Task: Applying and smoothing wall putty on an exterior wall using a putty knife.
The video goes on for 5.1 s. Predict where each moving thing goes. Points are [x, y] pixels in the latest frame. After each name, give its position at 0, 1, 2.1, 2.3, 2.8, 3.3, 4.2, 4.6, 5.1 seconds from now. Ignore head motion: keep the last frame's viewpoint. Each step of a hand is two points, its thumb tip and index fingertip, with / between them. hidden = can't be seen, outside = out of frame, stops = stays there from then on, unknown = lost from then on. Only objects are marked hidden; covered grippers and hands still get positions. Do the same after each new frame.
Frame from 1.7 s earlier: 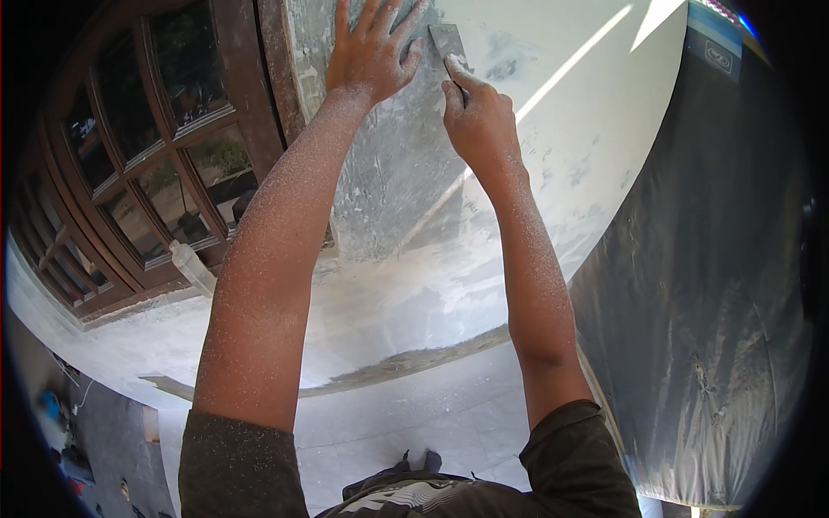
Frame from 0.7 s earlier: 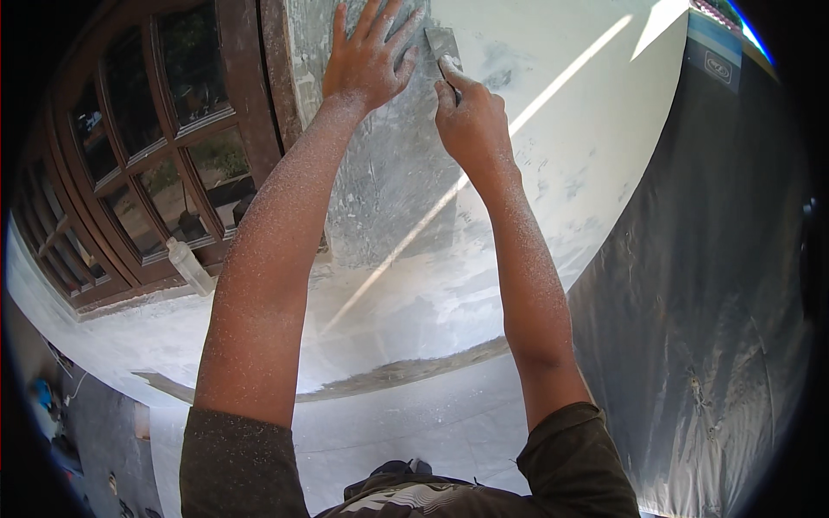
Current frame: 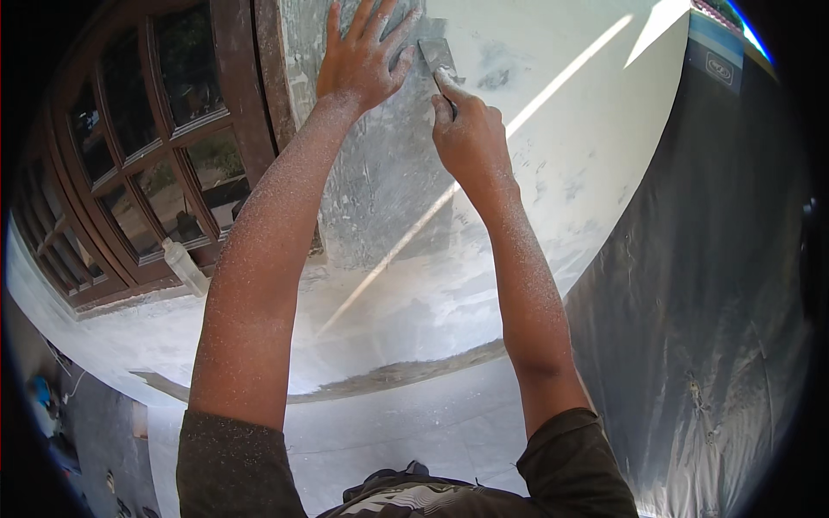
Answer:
metal putty knife: [440, 66] [443, 66] [443, 34] [438, 61] [445, 32] [438, 57] [436, 42] [439, 43] [442, 20]
right hand: [445, 98]/[439, 75] [442, 97]/[438, 75] [437, 77]/[437, 58] [438, 88]/[436, 65] [442, 65]/[439, 43] [441, 81]/[439, 61] [434, 68]/[434, 51] [436, 67]/[435, 48] [439, 53]/[436, 36]

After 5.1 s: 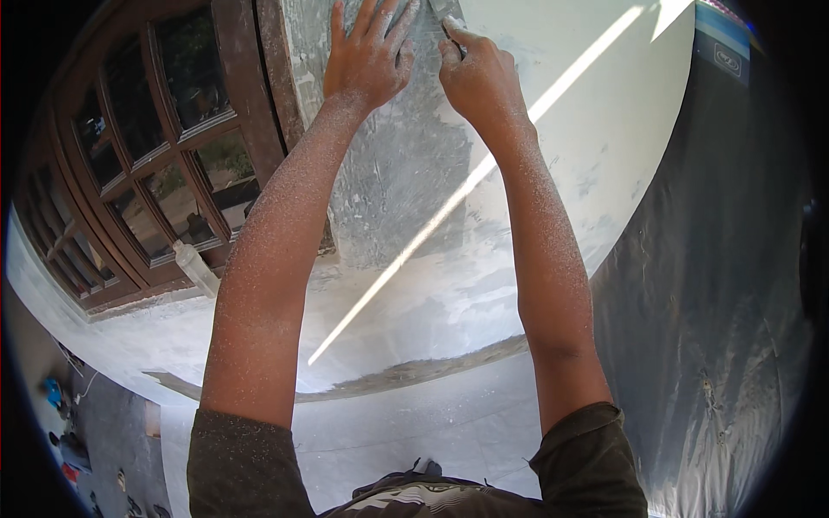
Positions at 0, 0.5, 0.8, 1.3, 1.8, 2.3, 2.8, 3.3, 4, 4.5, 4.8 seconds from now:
metal putty knife: [449, 18] [458, 38] [449, 40] [453, 22] [454, 21] [449, 31] [457, 14] [456, 51] [458, 42] [460, 20] [457, 17]
left hand: [397, 50]/[410, 3] [412, 42]/outside [404, 38]/outside stops
right hand: [448, 51]/[444, 35] [451, 66]/[447, 48] [448, 66]/[445, 49] [450, 53]/[447, 36] [453, 56]/[450, 38] [449, 56]/[447, 40] [455, 50]/[454, 35] [457, 77]/[456, 57] [456, 66]/[458, 46] [459, 52]/[459, 34] [457, 49]/[459, 31]

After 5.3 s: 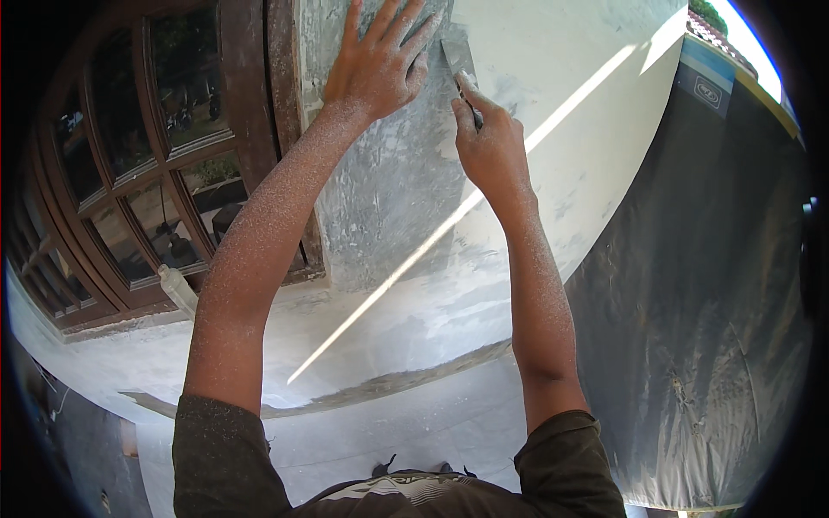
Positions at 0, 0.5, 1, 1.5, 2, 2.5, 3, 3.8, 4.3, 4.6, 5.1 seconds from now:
metal putty knife: [462, 71] [464, 54] [468, 49] [460, 67] [467, 45] [467, 61] [462, 60] [469, 39] [458, 75] [459, 72] [472, 24]
right hand: [460, 99]/[461, 79] [465, 84]/[462, 62] [464, 80]/[464, 61] [463, 92]/[463, 74] [466, 78]/[465, 59] [464, 93]/[465, 72] [461, 91]/[462, 70] [468, 74]/[467, 51] [455, 100]/[457, 77] [457, 95]/[458, 76] [462, 64]/[467, 45]

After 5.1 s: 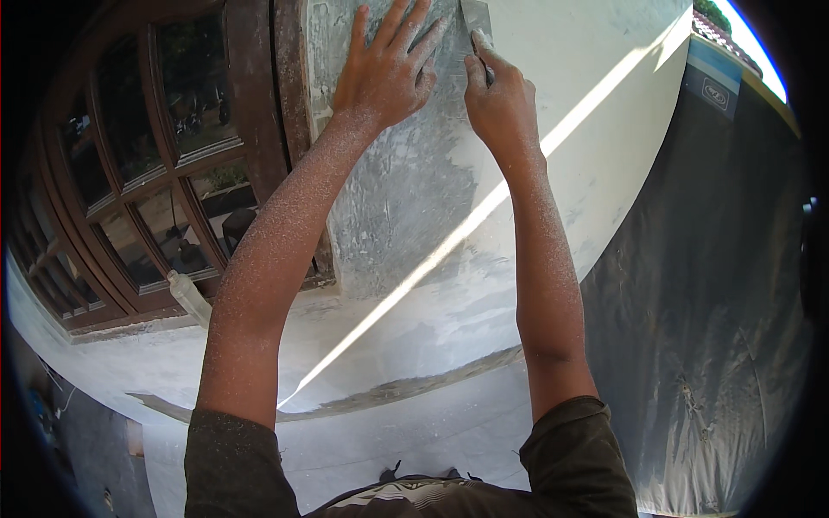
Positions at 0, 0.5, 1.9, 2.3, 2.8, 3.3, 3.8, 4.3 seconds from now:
metal putty knife: [479, 30] [470, 65] [479, 29] [478, 31] [473, 47] [475, 37] [483, 29] [473, 41]

